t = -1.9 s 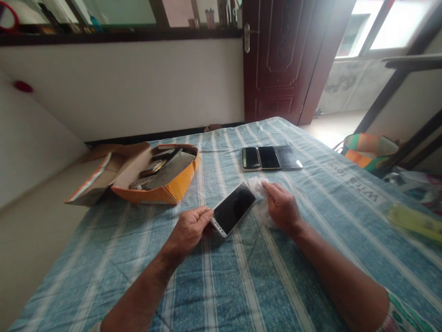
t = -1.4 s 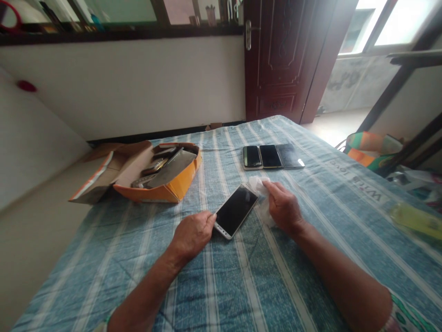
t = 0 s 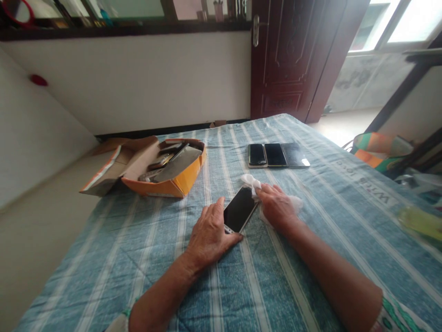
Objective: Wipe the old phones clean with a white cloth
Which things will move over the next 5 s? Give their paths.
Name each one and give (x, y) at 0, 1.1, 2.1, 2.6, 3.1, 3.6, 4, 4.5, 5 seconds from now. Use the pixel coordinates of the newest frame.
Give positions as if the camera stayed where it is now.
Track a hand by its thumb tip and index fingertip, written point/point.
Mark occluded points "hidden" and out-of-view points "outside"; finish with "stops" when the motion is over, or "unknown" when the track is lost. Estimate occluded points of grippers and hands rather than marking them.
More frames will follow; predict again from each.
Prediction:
white smartphone: (240, 210) (242, 208) (241, 209) (239, 209) (241, 208) (244, 212) (246, 214) (244, 216) (233, 220)
white cloth: (264, 193) (273, 193) (271, 194) (268, 198) (265, 202) (262, 204) (274, 196) (275, 195) (245, 202)
left hand: (239, 234)/(227, 199) (238, 232)/(228, 199) (235, 232)/(227, 201) (239, 232)/(227, 201) (239, 234)/(233, 203) (235, 232)/(238, 207) (235, 225)/(245, 189) (239, 229)/(238, 197) (237, 232)/(226, 205)
right hand: (265, 195)/(254, 192) (277, 193)/(266, 191) (276, 196)/(266, 193) (264, 205)/(253, 200) (257, 211)/(246, 207) (263, 202)/(247, 199) (281, 189)/(268, 182) (282, 188)/(270, 181) (248, 217)/(234, 216)

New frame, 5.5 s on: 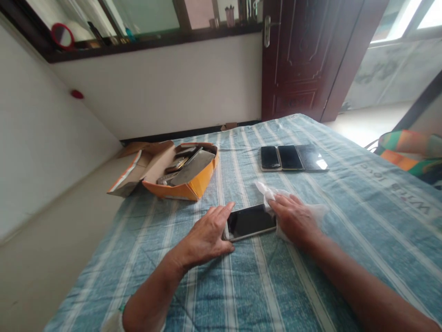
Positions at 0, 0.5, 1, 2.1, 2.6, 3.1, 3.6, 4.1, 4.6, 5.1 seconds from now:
white smartphone: (250, 221) (252, 219) (247, 222) (247, 218) (247, 215) (243, 217) (248, 214) (247, 214) (248, 213) (244, 210)
white cloth: (280, 202) (251, 215) (272, 204) (274, 206) (281, 202) (263, 209) (287, 204) (285, 197) stops
left hand: (231, 243)/(236, 205) (227, 238)/(234, 200) (227, 239)/(235, 206) (233, 238)/(233, 226) (235, 237)/(231, 224) (234, 236)/(231, 226) (235, 236)/(232, 223) (231, 235)/(233, 215) (234, 233)/(237, 209) (233, 229)/(233, 204)
right hand: (279, 207)/(267, 203) (243, 237)/(236, 234) (261, 215)/(252, 208) (265, 216)/(256, 213) (272, 209)/(262, 202) (257, 226)/(249, 219) (280, 205)/(271, 201) (290, 199)/(280, 198) stops

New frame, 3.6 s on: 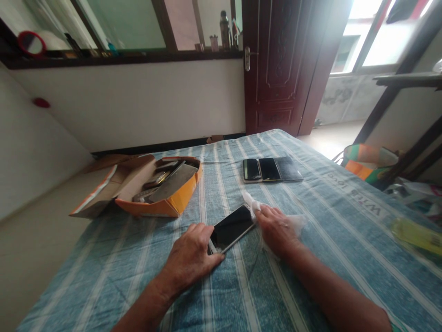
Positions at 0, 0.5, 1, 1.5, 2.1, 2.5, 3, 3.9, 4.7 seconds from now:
white cloth: (269, 216) (266, 209) (265, 209) (264, 209) (264, 208) (264, 208) (264, 208) (261, 216) (246, 214)
left hand: (218, 254)/(215, 240) (213, 253)/(216, 232) (217, 251)/(220, 224) (216, 247)/(216, 220) (215, 247)/(215, 221) (214, 246)/(214, 219) (214, 245)/(214, 220) (217, 247)/(216, 224) (219, 249)/(214, 218)
right hand: (262, 217)/(254, 213) (271, 211)/(263, 210) (269, 213)/(262, 212) (268, 213)/(261, 212) (268, 214)/(261, 213) (268, 214)/(261, 213) (268, 215)/(261, 214) (265, 217)/(254, 217) (245, 222)/(236, 218)

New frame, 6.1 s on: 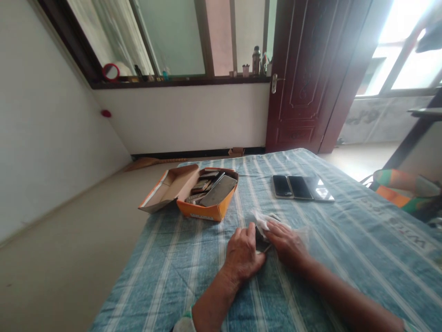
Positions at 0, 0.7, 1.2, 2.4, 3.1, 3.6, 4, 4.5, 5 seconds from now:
white smartphone: (263, 234) (264, 234) (264, 233) (260, 228) (268, 224) (264, 226) (261, 224) (260, 222) (259, 230)
white cloth: (270, 226) (281, 222) (276, 227) (284, 212) (276, 217) (283, 208) (281, 209) (284, 212) (283, 215)
left hand: (260, 253)/(254, 226) (257, 252)/(256, 232) (258, 251)/(256, 235) (258, 238)/(251, 242) (264, 236)/(258, 248) (260, 236)/(256, 248) (254, 229)/(254, 233) (251, 225)/(252, 231) (245, 228)/(248, 232)
right hand: (273, 237)/(261, 231) (279, 234)/(268, 228) (275, 241)/(264, 233) (281, 226)/(270, 218) (279, 233)/(267, 228) (286, 219)/(273, 211) (286, 221)/(273, 211) stops

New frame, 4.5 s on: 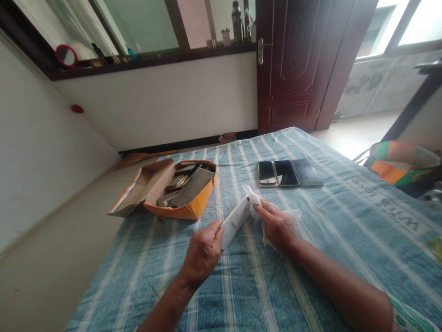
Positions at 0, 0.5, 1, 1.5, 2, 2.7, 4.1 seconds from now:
white smartphone: (235, 222) (237, 229) (234, 229) (236, 226) (235, 224) (236, 225) (245, 236)
white cloth: (264, 207) (264, 210) (257, 214) (250, 218) (266, 207) (268, 205) (264, 210)
left hand: (222, 228)/(226, 232) (220, 229)/(226, 232) (233, 244)/(226, 237) (233, 248)/(226, 237) (228, 245)/(223, 233) (227, 245)/(224, 231) (240, 252)/(234, 217)
right hand: (269, 215)/(253, 206) (270, 217)/(254, 207) (256, 230)/(243, 223) (250, 236)/(242, 230) (268, 214)/(258, 211) (270, 211)/(268, 213) (254, 228)/(250, 228)

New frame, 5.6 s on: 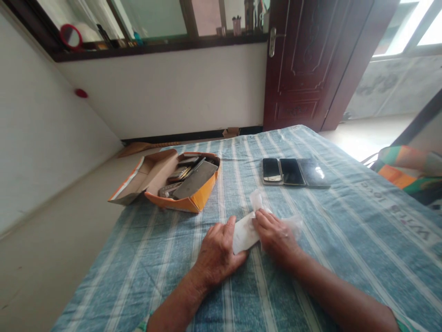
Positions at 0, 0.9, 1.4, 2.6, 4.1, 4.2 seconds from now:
white smartphone: (246, 231) (242, 224) (251, 217) (236, 210) (319, 173) (316, 175)
white cloth: (269, 211) (257, 207) (272, 208) (272, 201) (362, 197) (362, 196)
left hand: (239, 248)/(236, 220) (235, 231)/(233, 240) (236, 230)/(235, 237) (221, 216)/(223, 215) (317, 183)/(311, 179) (320, 193)/(315, 186)
right hand: (257, 226)/(252, 222) (249, 233)/(240, 226) (275, 206)/(261, 201) (277, 204)/(270, 206) (376, 189)/(375, 185) (374, 190)/(371, 184)

